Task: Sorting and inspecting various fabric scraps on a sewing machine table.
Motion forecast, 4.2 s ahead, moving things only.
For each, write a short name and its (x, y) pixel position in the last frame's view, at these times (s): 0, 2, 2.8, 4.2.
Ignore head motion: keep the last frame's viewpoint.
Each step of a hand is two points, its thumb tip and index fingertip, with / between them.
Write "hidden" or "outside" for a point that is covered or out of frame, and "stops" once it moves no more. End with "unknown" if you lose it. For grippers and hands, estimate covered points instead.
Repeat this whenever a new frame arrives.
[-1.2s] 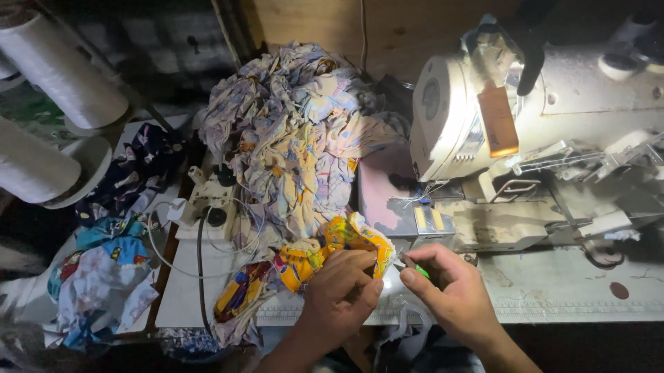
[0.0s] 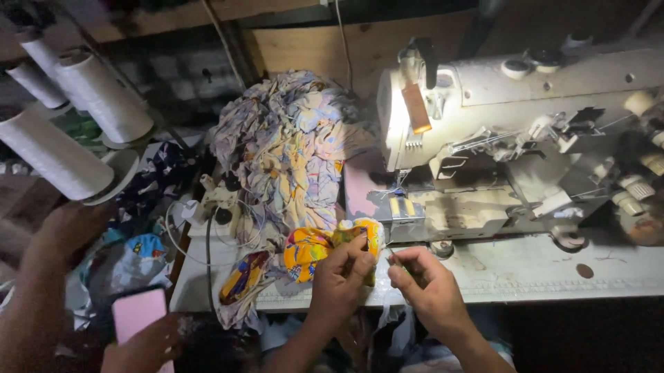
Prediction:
orange patterned fabric: (327, 249) (331, 179) stops
green thread snips: (403, 263) (481, 249) (515, 266) hidden
black smartphone: (143, 332) (143, 332) (220, 248) (161, 269)
left hand: (371, 257)/(369, 269) (239, 283)/(253, 267) (211, 302)/(190, 263) (187, 335)/(185, 261)
right hand: (393, 269)/(393, 260) (195, 306)/(211, 318) (501, 255)/(508, 249) (489, 257)/(477, 243)

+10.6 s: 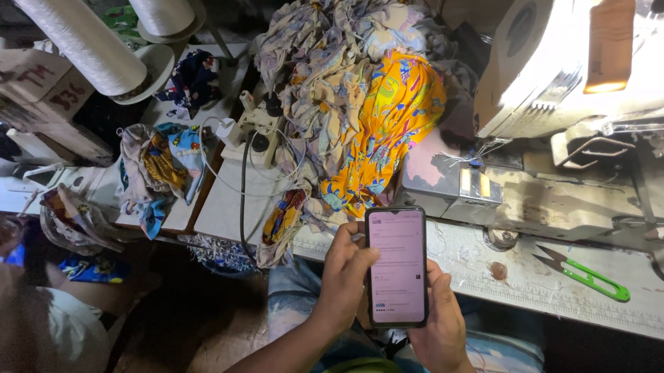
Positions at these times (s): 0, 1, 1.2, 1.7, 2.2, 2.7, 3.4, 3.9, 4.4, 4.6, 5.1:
black smartphone: (396, 266) (387, 251) (384, 248) (387, 250) (391, 250) (392, 249) stops
left hand: (376, 249)/(375, 233) (349, 226)/(359, 206) (342, 228)/(354, 205) (346, 234)/(357, 210) (350, 234)/(358, 210) (349, 231)/(360, 207) (349, 233)/(359, 208) (350, 236)/(361, 213) stops
right hand: (447, 274)/(405, 252) (407, 270)/(395, 236) (410, 263)/(396, 236) (393, 273)/(407, 241) (417, 269)/(405, 242) (420, 268)/(405, 237) (416, 270)/(405, 238) (410, 273)/(409, 244) (418, 274)/(411, 244) (406, 278)/(413, 245) (413, 269)/(409, 244)

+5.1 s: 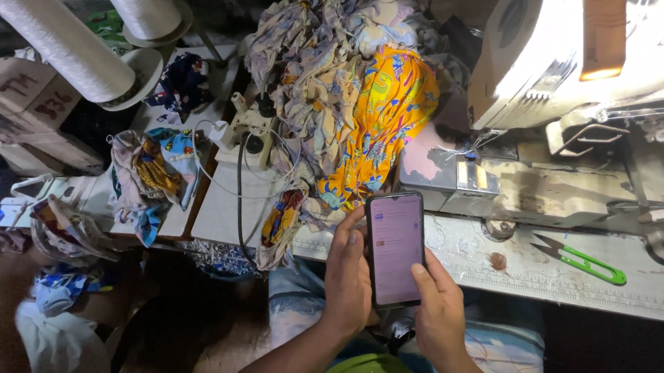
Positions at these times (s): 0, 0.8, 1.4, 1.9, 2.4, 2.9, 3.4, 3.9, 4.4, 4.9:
black smartphone: (397, 250) (402, 249) (405, 250) (401, 248) (401, 248) (395, 241) (395, 243) (392, 250) (408, 268) (485, 264)
left hand: (354, 233)/(363, 210) (360, 236)/(367, 213) (364, 239)/(372, 213) (358, 234)/(366, 211) (359, 235)/(367, 211) (347, 225)/(359, 203) (348, 223)/(361, 200) (346, 227)/(359, 203) (373, 247)/(379, 220) (427, 232)/(432, 205)
right hand: (416, 265)/(410, 240) (415, 266)/(411, 243) (426, 261)/(408, 242) (404, 273)/(414, 242) (425, 267)/(412, 243) (398, 284)/(412, 236) (390, 289)/(407, 236) (439, 266)/(400, 241) (436, 263)/(411, 257) (437, 323)/(509, 270)

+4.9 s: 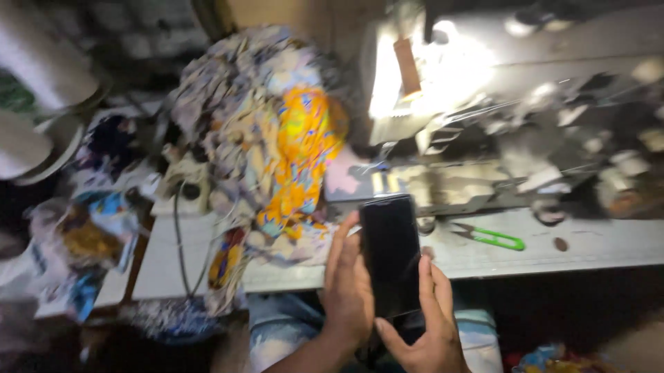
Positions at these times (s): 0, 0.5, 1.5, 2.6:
orange patterned fabric: (301, 161) (301, 161) (312, 206) (315, 234)
black smartphone: (392, 255) (452, 168) (443, 150) (443, 150)
left hand: (351, 240)/(355, 216) (422, 215)/(425, 200) (285, 225)/(285, 222) (341, 248)/(345, 242)
right hand: (380, 322)/(426, 258) (436, 200)/(457, 153) (344, 232)/(341, 223) (372, 249)/(365, 248)

